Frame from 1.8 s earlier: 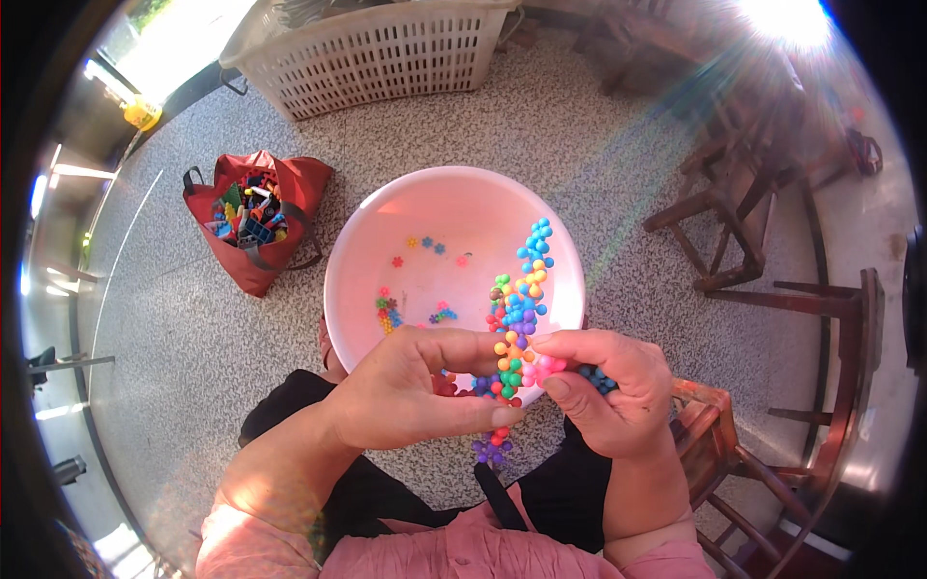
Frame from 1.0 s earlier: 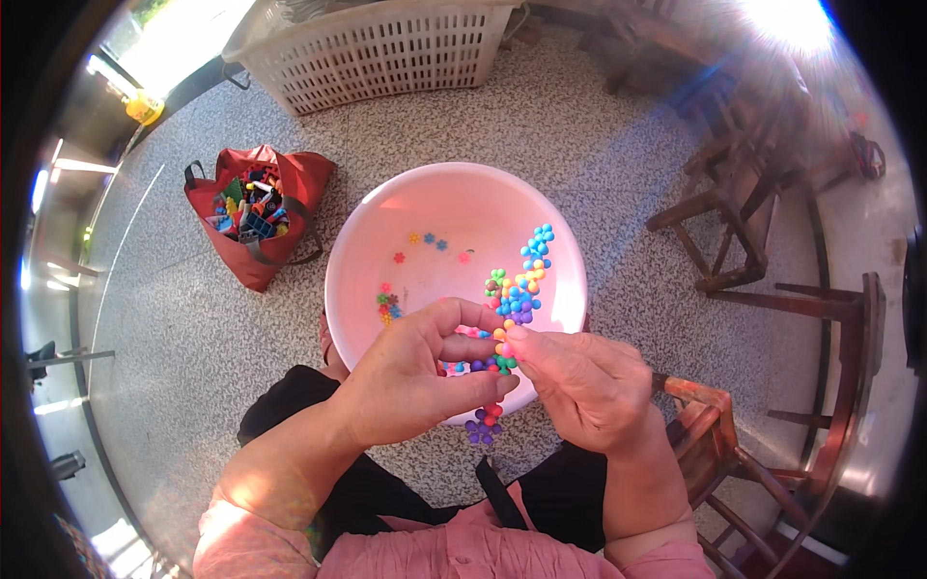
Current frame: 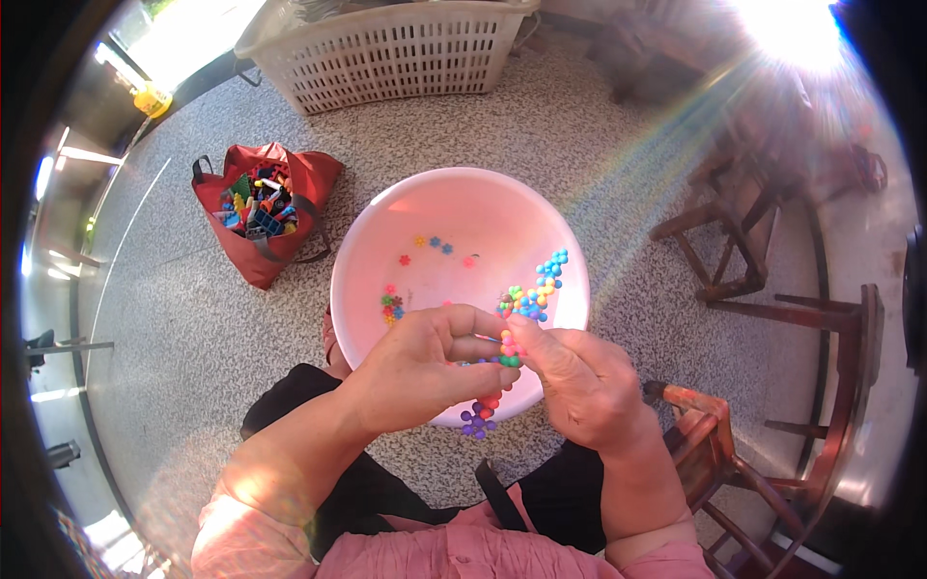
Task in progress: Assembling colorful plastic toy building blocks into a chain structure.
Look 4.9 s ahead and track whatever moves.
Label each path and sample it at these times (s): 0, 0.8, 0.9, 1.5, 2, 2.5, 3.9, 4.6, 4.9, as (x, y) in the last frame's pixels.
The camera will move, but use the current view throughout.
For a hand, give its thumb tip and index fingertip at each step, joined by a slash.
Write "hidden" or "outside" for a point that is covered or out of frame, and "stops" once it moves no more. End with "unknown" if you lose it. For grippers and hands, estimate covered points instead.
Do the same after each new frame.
multicolored building block chain: (513, 327) (513, 329) (516, 328) (516, 338) (520, 340) (521, 344) (511, 335) (524, 340) (529, 354)
pink flower-shaped block: (510, 345) (543, 348) (547, 348) (575, 350) (571, 350) (544, 358) hidden (563, 353) (574, 357)
blue flower-shaped block: hidden hidden hidden (621, 356) (617, 362) (602, 381) hidden (619, 369) (632, 370)
left hand: (508, 375)/(514, 338) (503, 374)/(505, 347) (504, 372)/(505, 345) (484, 362)/(505, 327) (493, 377)/(514, 337) (497, 391)/(514, 340) (499, 371)/(509, 344) (492, 364)/(517, 339) (490, 376)/(524, 348)
right hand: (542, 362)/(524, 321) (524, 376)/(509, 330) (525, 375)/(509, 328) (593, 359)/(570, 317) (587, 350)/(571, 338) (553, 362)/(556, 332) (530, 364)/(521, 334) (578, 358)/(569, 326) (588, 361)/(573, 328)

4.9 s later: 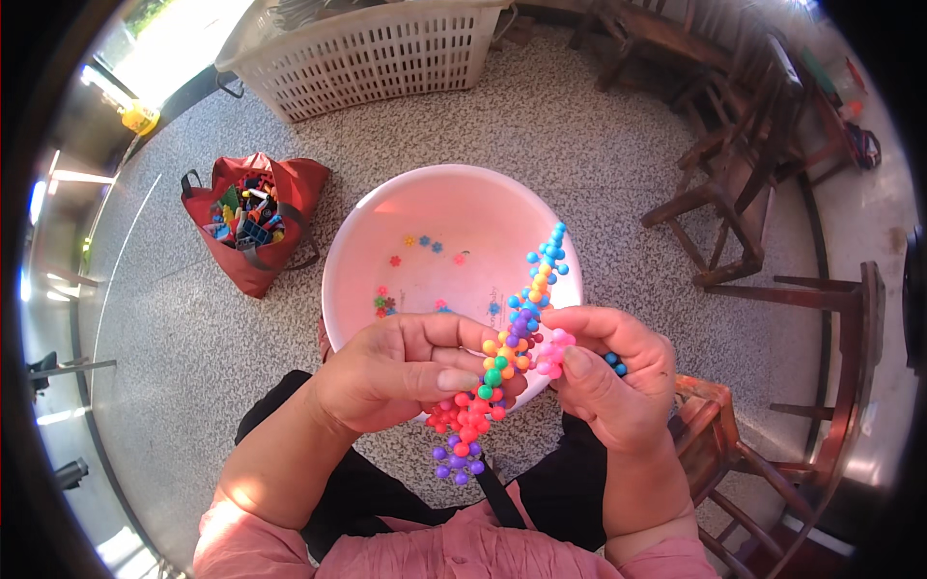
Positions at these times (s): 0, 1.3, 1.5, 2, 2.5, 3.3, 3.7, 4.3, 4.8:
multicolored building block chain: (505, 350) (517, 346) (501, 340) (495, 344) (472, 339) (470, 337) (473, 337) (481, 328) (492, 310)
pink flower-shaped block: (552, 352) (585, 360) (584, 361) (582, 363) (570, 379) (525, 393) (577, 363) (614, 300) (590, 305)
blue flower-shaped block: (614, 363) (620, 353) (622, 352) (626, 359) (629, 368) hidden hidden (619, 335) (604, 330)
left hand: (463, 375)/(503, 345) (501, 399)/(541, 337) (489, 375)/(541, 346) (499, 384)/(541, 344) (491, 391)/(505, 322) (490, 395)/(500, 331) (478, 376)/(499, 324) (484, 361)/(509, 326) (460, 321)/(506, 278)
right hand: (566, 356)/(550, 321) (600, 357)/(580, 336) (602, 360)/(580, 338) (599, 366)/(578, 343) (590, 384)/(583, 364) (541, 402)/(543, 384) (605, 350)/(588, 342) (625, 292)/(597, 285) (615, 283)/(580, 270)

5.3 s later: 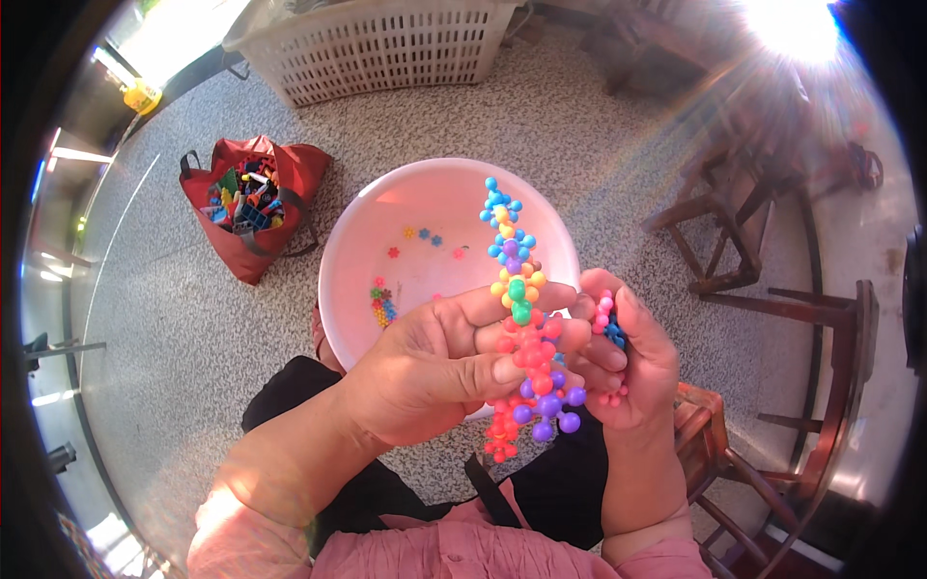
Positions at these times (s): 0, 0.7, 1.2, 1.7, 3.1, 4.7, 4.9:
multicolored building block chain: (521, 307) (519, 365) (509, 379) (520, 367) (514, 342) (480, 332) (479, 338)
pink flower-shaped block: (603, 311) (606, 340) (585, 392) (564, 393) (519, 371) (503, 354) (505, 365)
blue flower-shaped block: (614, 334) (613, 375) (622, 382) (613, 396) hidden (598, 326) (579, 355)
left hand: (521, 366)/(555, 290) (506, 411)/(555, 346) (485, 426)/(547, 367) (486, 400)/(515, 344) (490, 369)/(503, 342) (474, 351)/(501, 319) (470, 363)/(503, 331)
right hand: (631, 287)/(588, 277) (625, 334)/(588, 324) (600, 399)/(577, 375) (558, 412)/(567, 375) (546, 372)/(530, 345) (605, 329)/(575, 294) (583, 351)/(565, 311)

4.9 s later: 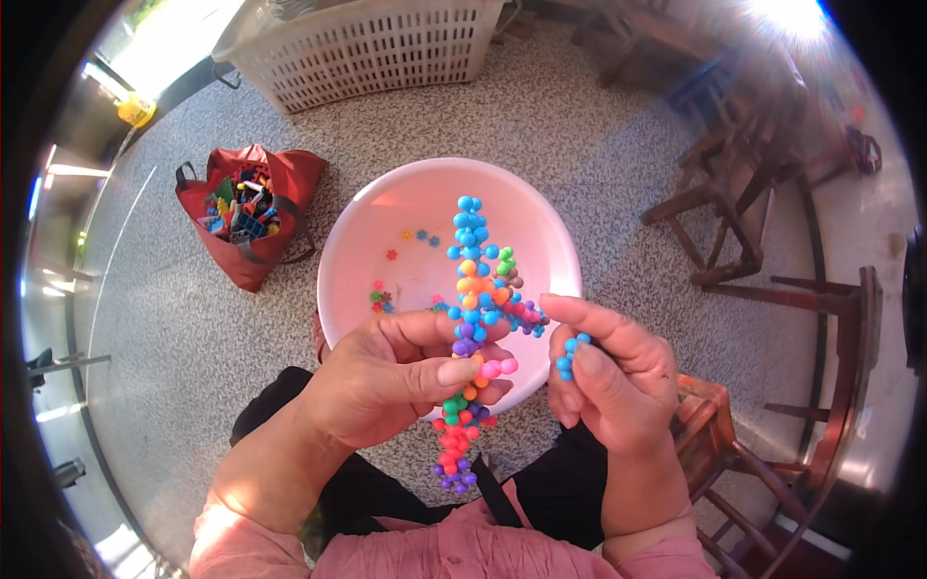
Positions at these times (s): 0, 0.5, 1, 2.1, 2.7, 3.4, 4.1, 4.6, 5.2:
multicolored building block chain: (469, 342) (478, 340) (482, 339) (475, 333) (448, 317) (442, 317) (437, 314) (447, 303) (444, 321)
pink flower-shaped block: (497, 368) (505, 377) (503, 369) (497, 356) (494, 360) (491, 368) (484, 356) (485, 346) (501, 363)
blue flower-shaped block: (572, 356) (556, 368) (525, 372) (511, 351) (521, 363) (523, 375) (503, 362) (502, 352) (525, 375)
green flower-shaped block: hidden (606, 378) hidden hidden (584, 397) (577, 398) (565, 400) hidden hidden
left hand: (459, 367)/(495, 333) (480, 396)/(496, 327) (484, 390)/(497, 322) (482, 372)/(491, 325) (472, 368)/(474, 301) (467, 384)/(466, 308) (474, 368)/(464, 300) (475, 348)/(472, 293) (469, 380)/(472, 321)
right hand: (576, 352)/(557, 311) (561, 376)/(554, 327) (544, 381)/(539, 339) (529, 368)/(525, 335) (529, 371)/(538, 343) (523, 381)/(531, 358) (513, 370)/(520, 348) (516, 365)/(517, 342) (535, 371)/(540, 361)

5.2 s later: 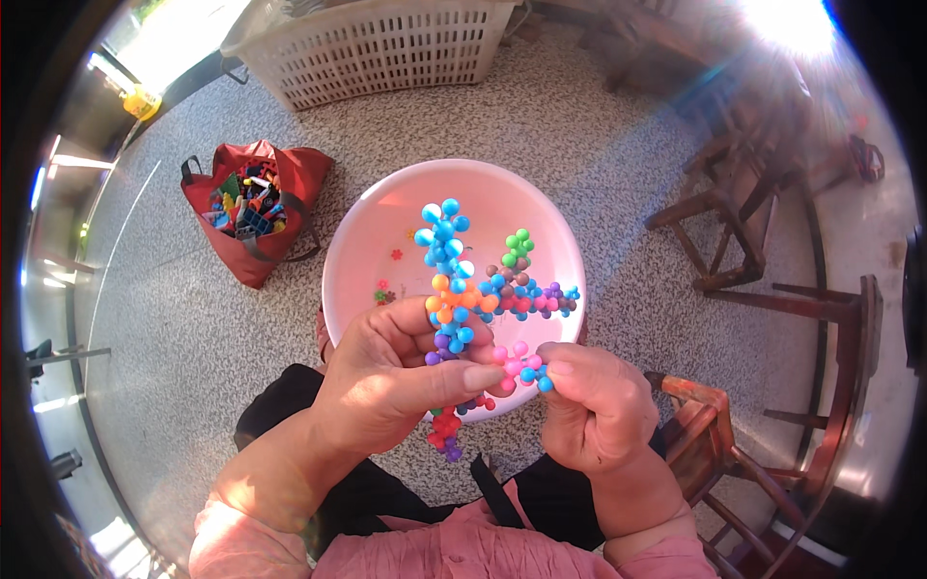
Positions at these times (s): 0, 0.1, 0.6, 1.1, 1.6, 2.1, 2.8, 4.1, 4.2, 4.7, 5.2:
multicolored building block chain: (458, 321) (454, 324) (469, 330) (451, 320) (476, 337) (491, 337) (478, 343) (467, 316) (462, 304) (466, 235) (477, 225)
pink flower-shaped block: (514, 365) (516, 369) (491, 379) (488, 365) (522, 398) hidden hidden (512, 321) stops
blue flower-shaped block: (537, 376) (540, 380) (508, 384) (577, 336) (553, 377) (567, 346) (584, 320) (516, 230) (506, 224) (494, 186) (504, 208)
green flower-shaped block: hidden hidden hidden (624, 358) (600, 375) (616, 362) hidden hidden hidden hidden hidden
left hand: (482, 381)/(485, 322) (479, 382)/(486, 326) (486, 364)/(505, 338) (467, 362)/(479, 325) (493, 385)/(501, 353) (475, 359)/(507, 320) (491, 352)/(463, 349) (493, 244)/(509, 247) (492, 235)/(501, 256) (485, 186)/(494, 196) (492, 222)/(499, 210)
right hand: (547, 373)/(553, 363) (551, 373)/(554, 366) (533, 381)/(528, 371) (588, 348)/(597, 324) (562, 385)/(554, 354) (575, 357)/(570, 314) (597, 321)/(584, 291) (545, 223)/(526, 206) (522, 222)/(506, 206) (513, 175)/(502, 168) (518, 209)/(512, 184)

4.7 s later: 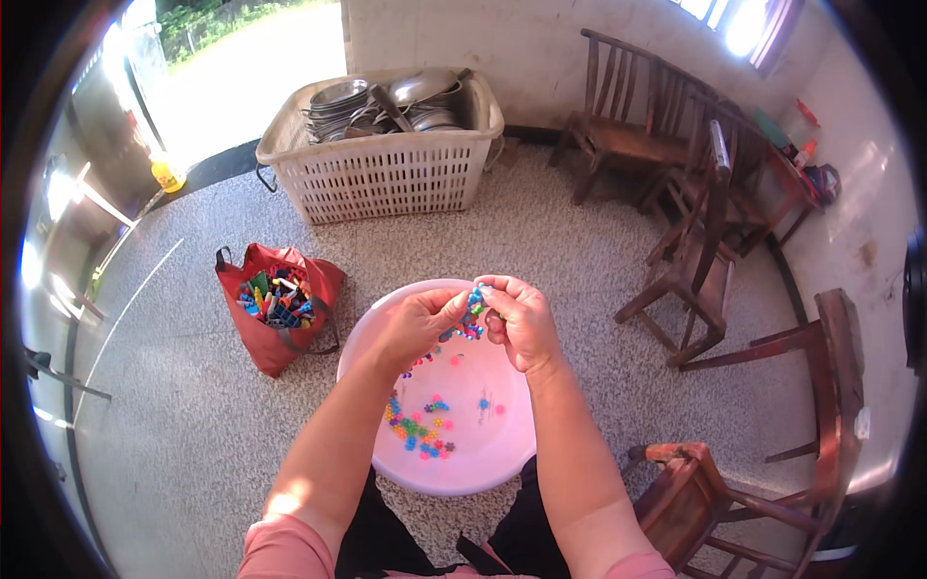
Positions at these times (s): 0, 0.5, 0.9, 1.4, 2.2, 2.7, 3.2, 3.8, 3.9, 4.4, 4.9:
multicolored building block chain: (458, 330) (465, 323) (466, 322) (446, 342) (453, 346) (472, 337) (461, 359) (456, 366) (454, 367) (454, 369) (450, 358)
blue flower-shaped block: (475, 297) (481, 309) (477, 308) (460, 288) (468, 304) (475, 310) (469, 319) (468, 315) (466, 320) (466, 325) hidden
green flower-shaped block: hidden hidden hidden (513, 305) (487, 310) (493, 303) (484, 308) (484, 308) (479, 310) (475, 318) (458, 304)
pink flower-shaped block: hidden hidden hidden (515, 328) (509, 345) hidden hidden hidden hidden hidden (516, 306)
left hand: (469, 296)/(476, 304) (474, 319)/(479, 313) (481, 318)/(481, 312) (446, 291)/(464, 293) (461, 309)/(476, 314) (487, 327)/(486, 300) (481, 334)/(484, 306) (476, 329)/(480, 305) (477, 330)/(481, 306) (477, 339)/(482, 311) (463, 314)/(471, 300)
right hand: (487, 288)/(480, 284) (490, 310)/(485, 294) (485, 313)/(481, 293) (523, 289)/(512, 286) (498, 301)/(484, 289) (502, 302)/(491, 294) (489, 314)/(482, 301) (493, 313)/(487, 298) (487, 316)/(481, 301) (486, 318)/(481, 301) (524, 299)/(521, 286)

